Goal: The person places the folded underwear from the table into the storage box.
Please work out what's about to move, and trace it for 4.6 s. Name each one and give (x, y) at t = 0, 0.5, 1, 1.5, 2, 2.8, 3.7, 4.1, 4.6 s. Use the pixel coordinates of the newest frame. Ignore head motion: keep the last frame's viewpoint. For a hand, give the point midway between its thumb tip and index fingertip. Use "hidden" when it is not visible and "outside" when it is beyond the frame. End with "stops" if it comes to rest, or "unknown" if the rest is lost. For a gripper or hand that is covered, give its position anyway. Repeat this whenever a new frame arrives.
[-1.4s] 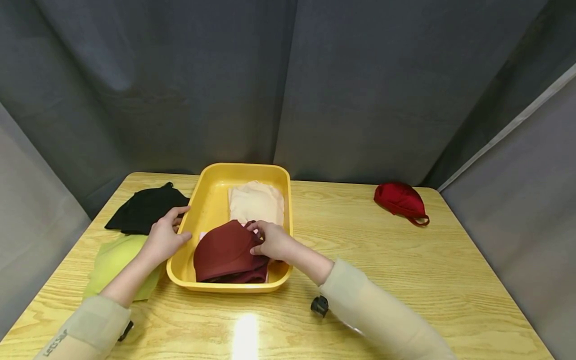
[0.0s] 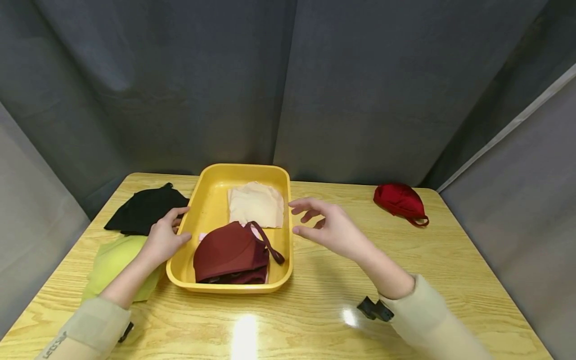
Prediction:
right hand: (299, 218) (332, 205) (374, 191) (415, 185) (431, 182) (434, 188) (424, 195) (421, 197) (418, 198)

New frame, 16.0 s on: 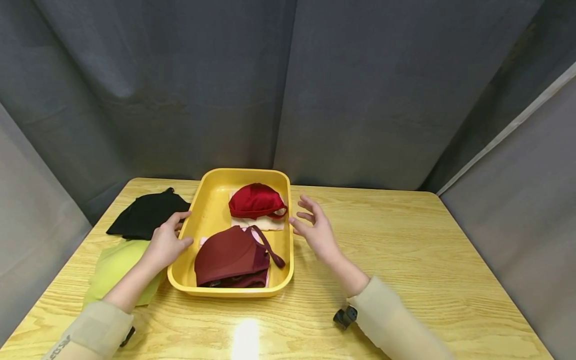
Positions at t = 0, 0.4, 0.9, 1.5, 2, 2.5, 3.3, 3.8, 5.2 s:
left hand: (202, 223) (202, 223) (202, 223) (201, 223) (201, 222) (194, 217) (161, 228) (151, 245) (157, 251)
right hand: (303, 207) (300, 217) (293, 221) stops

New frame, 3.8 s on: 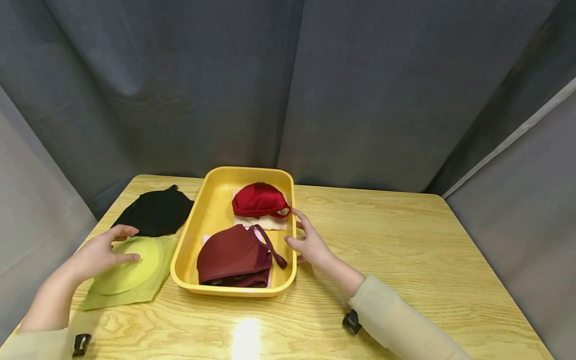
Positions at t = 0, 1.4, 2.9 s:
folded yellow bra: (131, 270) (132, 269) (128, 248)
left hand: (153, 242) (159, 248) (150, 226)

